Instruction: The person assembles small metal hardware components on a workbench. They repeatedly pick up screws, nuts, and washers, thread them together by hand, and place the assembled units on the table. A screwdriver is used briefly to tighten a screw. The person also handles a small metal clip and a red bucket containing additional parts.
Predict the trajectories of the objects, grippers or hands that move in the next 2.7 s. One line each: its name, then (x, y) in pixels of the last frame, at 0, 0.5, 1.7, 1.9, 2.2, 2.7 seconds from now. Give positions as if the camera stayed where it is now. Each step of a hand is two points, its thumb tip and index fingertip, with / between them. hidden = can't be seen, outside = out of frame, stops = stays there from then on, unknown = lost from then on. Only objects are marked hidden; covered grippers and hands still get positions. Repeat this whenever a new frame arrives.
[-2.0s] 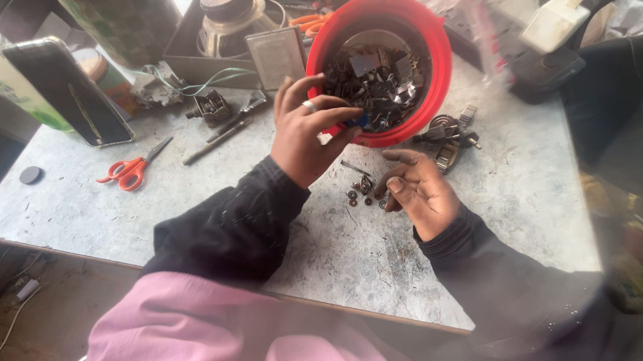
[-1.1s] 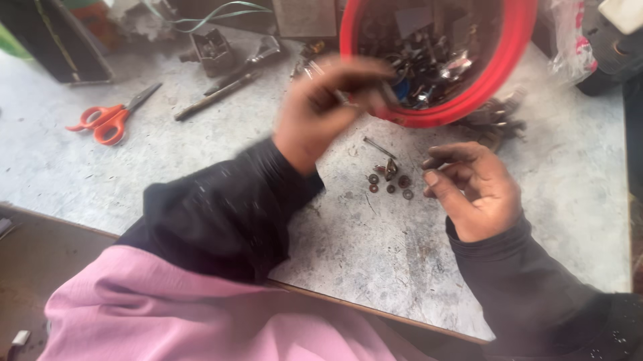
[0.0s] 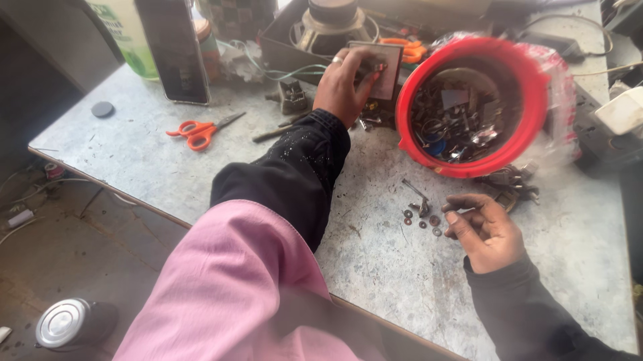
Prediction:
small dark round metal part: (376, 70) (364, 62) hidden hidden hidden (454, 236)
flat square metal case: (375, 70) (374, 71) (368, 82) (371, 82) hidden hidden
left hand: (380, 65)/(378, 43) (377, 50)/(368, 43) (356, 48)/(350, 58) (362, 68)/(356, 72) (370, 68)/(384, 94) (447, 246)/(438, 229)
right hand: (450, 219)/(451, 201) (452, 222)/(449, 204) (444, 226)/(441, 208) (442, 229)/(441, 210) (443, 230)/(440, 210) (464, 247)/(470, 236)

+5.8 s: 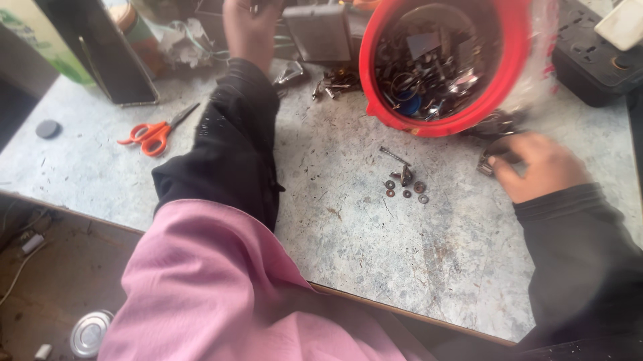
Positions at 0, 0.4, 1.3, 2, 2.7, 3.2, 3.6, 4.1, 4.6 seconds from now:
curved black wire: hidden hidden hidden hidden (436, 173) (441, 178) (445, 173) (421, 161) (436, 198)
left hand: outside (334, 16)/outside (360, 102)/(368, 75) (401, 114)/(406, 105) (436, 145)/(451, 140) (437, 162)/(444, 149) (435, 177)/(441, 163) (404, 126)/(404, 118) (416, 149)/(421, 139)
right hand: (495, 162)/(501, 146) (496, 162)/(503, 147) (488, 163)/(494, 149) (496, 159)/(498, 154) (463, 188)/(465, 169) (471, 181)/(471, 172) (472, 168)/(474, 162) (447, 167)/(454, 156) (488, 137)/(500, 124)

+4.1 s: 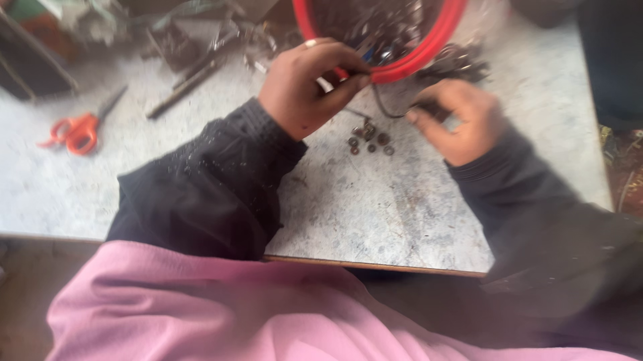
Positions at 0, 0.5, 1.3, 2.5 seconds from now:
curved black wire: (385, 112) (405, 147) (405, 147) hidden
left hand: (363, 79)/(362, 70) (379, 103)/(383, 91) (398, 68)/(405, 30) (423, 153)/(406, 122)
right hand: (413, 117)/(419, 104) (449, 78)/(459, 62) (474, 1)/outside (457, 158)/(464, 126)

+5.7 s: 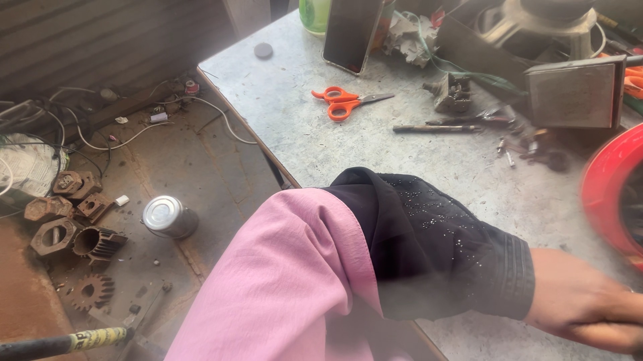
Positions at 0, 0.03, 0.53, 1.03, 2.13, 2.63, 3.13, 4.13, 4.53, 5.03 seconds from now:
brass cylindrical fitting with red end: hidden hidden hidden hidden (619, 334) (611, 328) (607, 329) (613, 310) (616, 295) (605, 299)
left hand: (626, 345)/outside (626, 344)/outside (629, 339)/(634, 330) (642, 354)/outside (603, 347)/(634, 320) (591, 337)/(634, 316) (587, 346)/(630, 326) (595, 326)/(634, 305) (606, 316)/(632, 293) (596, 313)/(637, 293)

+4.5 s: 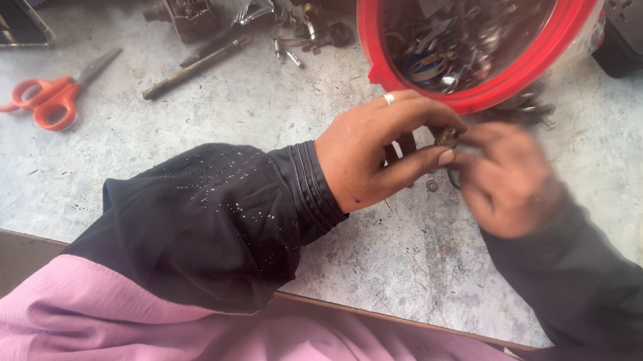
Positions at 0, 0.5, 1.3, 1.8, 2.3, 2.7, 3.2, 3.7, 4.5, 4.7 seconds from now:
brass cylindrical fitting with red end: (446, 138) (442, 145) (446, 144) (441, 162) (439, 150) (440, 155) (437, 155) (428, 158) (431, 152) (441, 155)
long steel screw: hidden hidden hidden (491, 171) (482, 165) (482, 167) (467, 164) (451, 166) (457, 157) (468, 159)
left hand: (447, 161)/(455, 129) (441, 161)/(459, 127) (441, 165)/(460, 130) (436, 187)/(454, 148) (431, 163)/(451, 130) (434, 168)/(451, 138) (425, 166)/(436, 141) (415, 170)/(428, 147) (424, 172)/(440, 139) (439, 180)/(453, 143)
right hand: (454, 167)/(442, 155) (426, 174)/(418, 158) (476, 158)/(484, 137) (490, 180)/(491, 154) (486, 172)/(479, 153) (482, 177)/(477, 157) (477, 175)/(472, 154) (469, 178)/(464, 156) (467, 169)/(449, 152) (474, 173)/(457, 152)

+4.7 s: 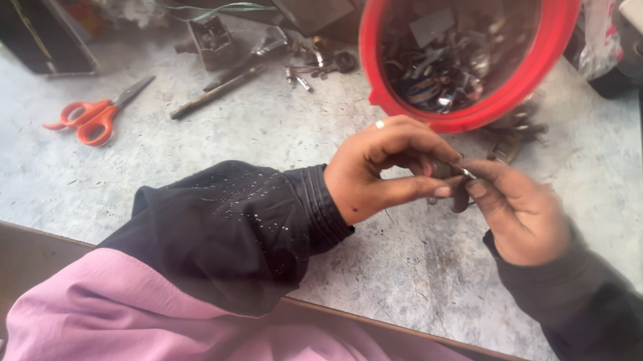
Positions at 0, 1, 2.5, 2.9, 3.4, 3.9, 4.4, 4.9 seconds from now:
brass cylindrical fitting with red end: (440, 169) (433, 169) (414, 198) (422, 188) (437, 178) (437, 187) (435, 163) (441, 187)
long steel screw: (469, 174) (458, 186) (426, 207) (441, 199) (509, 187) (485, 211) (500, 189) (463, 189)
left hand: (439, 193)/(451, 157) (424, 183)/(443, 154) (408, 214)/(427, 192) (416, 205)/(430, 179) (439, 193)/(456, 170) (437, 212)/(451, 181) (430, 168)/(451, 147) (427, 190)/(444, 169)
right hand: (475, 188)/(459, 168) (458, 198)/(462, 179) (441, 213)/(419, 214) (456, 210)/(439, 206) (504, 195)/(503, 176) (481, 217)/(479, 201) (499, 201)/(500, 176) (469, 198)/(467, 183)

